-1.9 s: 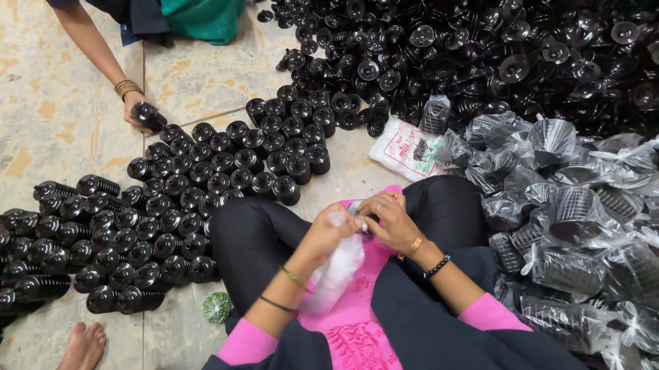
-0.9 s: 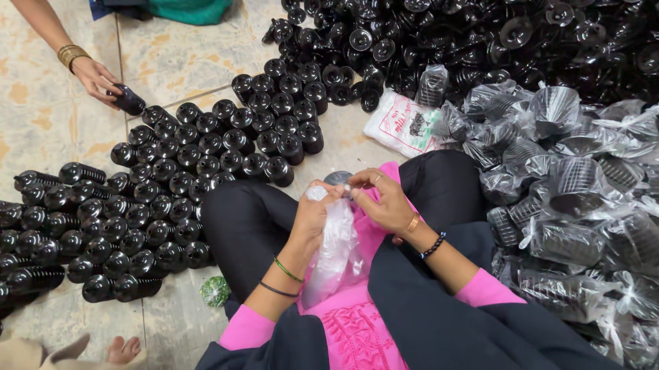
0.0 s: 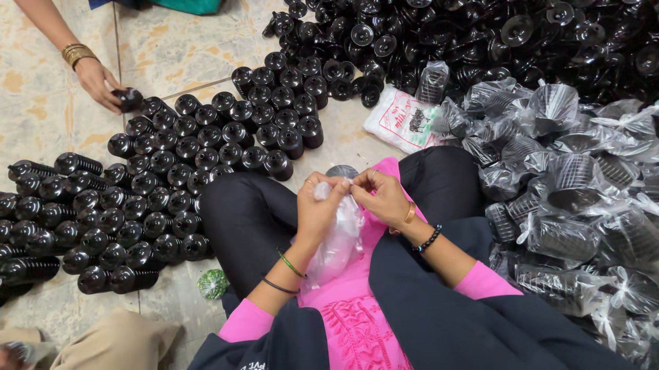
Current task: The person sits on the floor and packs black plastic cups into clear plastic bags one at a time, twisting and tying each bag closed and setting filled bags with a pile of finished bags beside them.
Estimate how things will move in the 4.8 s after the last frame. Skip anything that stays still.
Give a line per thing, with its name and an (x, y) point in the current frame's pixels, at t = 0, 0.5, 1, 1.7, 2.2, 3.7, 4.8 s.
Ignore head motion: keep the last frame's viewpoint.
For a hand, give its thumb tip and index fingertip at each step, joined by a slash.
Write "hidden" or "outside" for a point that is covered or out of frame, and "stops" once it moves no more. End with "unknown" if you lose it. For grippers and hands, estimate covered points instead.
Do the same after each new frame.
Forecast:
bunch of clear plastic bags: (335, 242) (328, 240) (329, 237) (321, 244) (301, 220) (331, 238) (326, 225)
bagged stack of black cups: (343, 178) (344, 182) (339, 178) (363, 220) (352, 213) (349, 181) (628, 248)
left hand: (345, 183)/(339, 187) (342, 183)/(336, 186) (340, 181)/(333, 186) (356, 200)/(348, 200) (353, 196)/(345, 196) (351, 190)/(346, 189) (338, 172)/(345, 182)
right hand: (354, 189)/(354, 187) (350, 191)/(353, 189) (355, 187)/(355, 182) (362, 196)/(362, 191) (360, 199)/(357, 194) (359, 195)/(361, 190) (585, 206)/(620, 201)

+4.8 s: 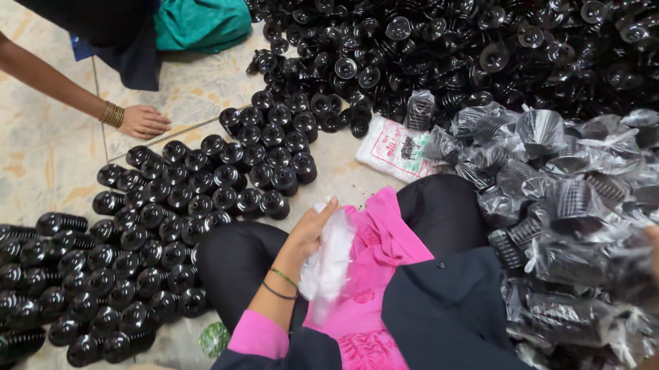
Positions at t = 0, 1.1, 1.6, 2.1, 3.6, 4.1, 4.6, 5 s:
bunch of clear plastic bags: (327, 259) (348, 271) (336, 250) (337, 254) (351, 251) (336, 255) (337, 262) (331, 274)
stack of black cups: hidden (327, 143) (337, 186) (336, 192) stops
left hand: (335, 203)/(342, 212) (344, 222)/(347, 227) (319, 202)/(323, 209) (324, 205)/(327, 210) (353, 191)/(351, 206) (339, 195)/(343, 202) (334, 202)/(337, 215) (335, 219)/(340, 232)
right hand: (586, 225)/(617, 216) (323, 147)/(322, 138) (326, 195)/(336, 170) (348, 152)/(345, 132) (364, 181)/(366, 191) (352, 192)/(352, 201) (345, 205)/(347, 213) (356, 199)/(355, 208)

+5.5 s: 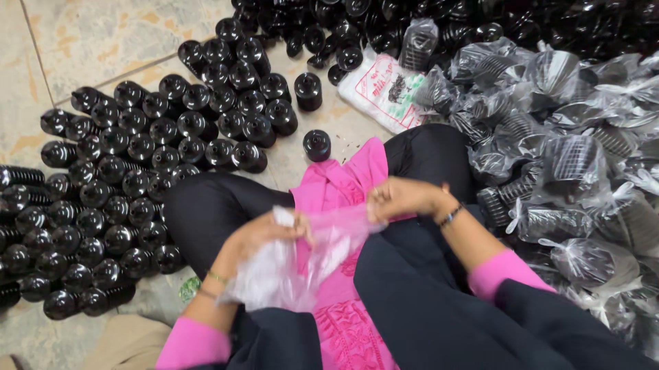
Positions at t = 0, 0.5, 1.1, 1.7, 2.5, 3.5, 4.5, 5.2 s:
bunch of clear plastic bags: (266, 272) (319, 188) (314, 210) (305, 220) (312, 237) (314, 232) (311, 241) (320, 231)
stack of black cups: (317, 145) (316, 150) (317, 162) (333, 183) (356, 219) (339, 195) (354, 210) (346, 192)
clear plastic bag: (336, 228) (317, 155) (316, 157) (336, 180) (350, 206) (340, 190) (351, 201) (344, 185)
left hand: (304, 227)/(304, 230) (306, 144)/(299, 146) (311, 129)/(314, 128) (321, 152)/(327, 162) (340, 185)/(326, 187) (332, 179)/(329, 183) (336, 182)/(332, 181) (337, 182)/(328, 184)
right hand: (367, 217)/(369, 218) (319, 129)/(329, 137) (326, 123)/(326, 128) (359, 184)/(357, 178) (343, 195)/(337, 175) (341, 183)/(339, 175) (346, 183)/(347, 181) (342, 187)/(338, 176)

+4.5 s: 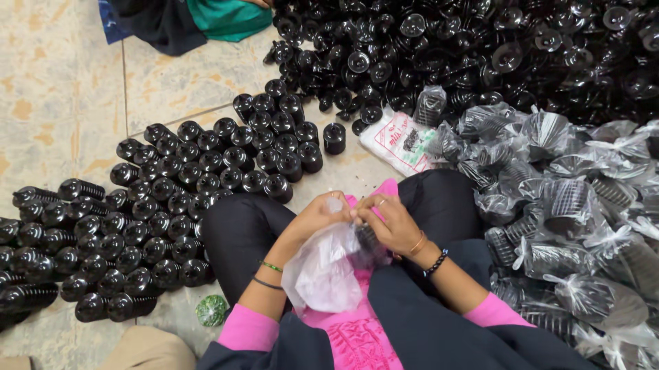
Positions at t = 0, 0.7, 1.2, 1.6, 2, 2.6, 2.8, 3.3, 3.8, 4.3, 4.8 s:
bunch of clear plastic bags: (324, 269) (335, 258) (328, 261) (332, 254) (329, 270) (318, 235) (317, 236) (318, 244) (335, 233) (330, 246) (331, 259)
stack of black cups: (368, 236) (362, 220) (362, 227) (351, 203) (351, 197) (520, 222) (591, 257) hidden hidden hidden hidden
stack of black cups: (334, 139) (334, 139) (334, 139) (334, 139) (334, 139) (334, 139) (334, 139) (334, 141) (344, 180) stops
clear plastic bag: (366, 232) (360, 217) (360, 225) (351, 204) (351, 197) (515, 220) (590, 254) hidden hidden hidden hidden
left hand: (353, 215)/(349, 214) (354, 213)/(345, 215) (350, 213)/(344, 212) (349, 209)/(347, 207) (344, 202)/(344, 206) (325, 183)/(332, 191) (327, 186)/(331, 201) (314, 191)/(318, 204) (340, 184)/(337, 191) (342, 197)/(338, 199) (342, 199)/(345, 208)
right hand: (362, 213)/(363, 212) (358, 218)/(355, 209) (356, 220)/(357, 216) (357, 213)/(359, 209) (354, 208)/(357, 202) (559, 180)/(539, 191) (591, 210)/(600, 214) (328, 154)/(332, 122) (347, 181)/(350, 163) (356, 199)/(352, 201) (361, 191)/(358, 198)

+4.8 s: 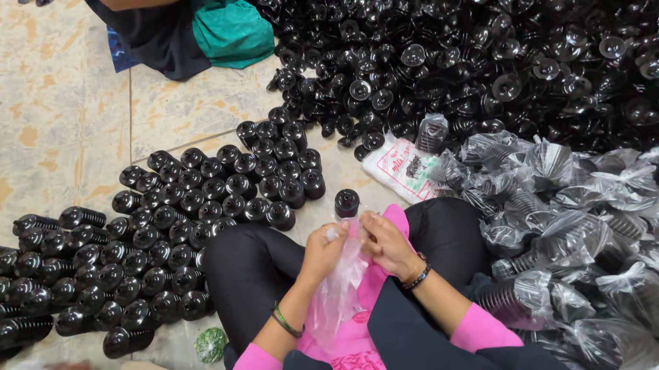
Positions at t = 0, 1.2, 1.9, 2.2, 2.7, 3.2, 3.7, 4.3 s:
bunch of clear plastic bags: (335, 288) (345, 245) (319, 258) (326, 281) (334, 284) (329, 281) (335, 284) (332, 274)
stack of black cups: (347, 203) (348, 201) (351, 202) (354, 243) (361, 242) (358, 241) (354, 229) (350, 228)
clear plastic bag: (354, 247) (348, 204) (352, 208) (354, 238) (359, 239) (356, 240) (354, 232) (350, 228)
left hand: (345, 226)/(348, 234) (337, 193)/(335, 192) (335, 211)/(330, 217) (353, 224)/(349, 229) (353, 232)/(343, 235) (350, 237)/(345, 237) (350, 237)/(346, 235) (335, 226)/(326, 232)
right hand: (365, 217)/(362, 225) (347, 196)/(348, 185) (380, 217)/(384, 215) (364, 231)/(367, 227) (356, 243)/(353, 235) (357, 241)/(357, 241) (358, 239)/(357, 229) (367, 224)/(371, 224)

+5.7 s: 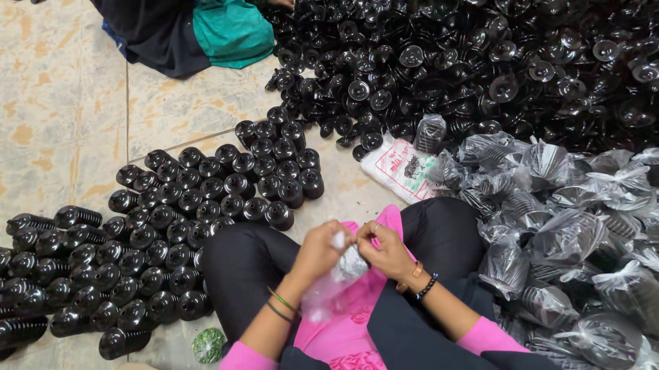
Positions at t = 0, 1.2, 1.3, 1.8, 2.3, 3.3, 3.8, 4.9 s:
bunch of clear plastic bags: (329, 286) (334, 274) (328, 273) (344, 284) (353, 287) (343, 259) (340, 249) (336, 264)
stack of black cups: (355, 257) (412, 211) (492, 219) hidden hidden hidden hidden hidden
stack of black cups: (293, 134) (293, 134) (293, 134) (293, 134) (295, 131) (344, 172) (340, 173) (348, 200)
clear plastic bag: (354, 257) (414, 212) (492, 219) hidden hidden hidden hidden hidden
left hand: (350, 241)/(347, 238) (338, 222)/(341, 231) (333, 216)/(338, 227) (348, 230)/(347, 236) (352, 237)/(354, 232) (338, 208)/(332, 214) (328, 193)/(331, 202) (334, 210)/(335, 219)
right hand: (359, 243)/(357, 240) (453, 208)/(440, 209) (540, 203)/(527, 205) (364, 147)/(375, 138) (290, 140)/(279, 123) (491, 216)/(516, 186) (324, 178)/(329, 147) (351, 214)/(350, 214)

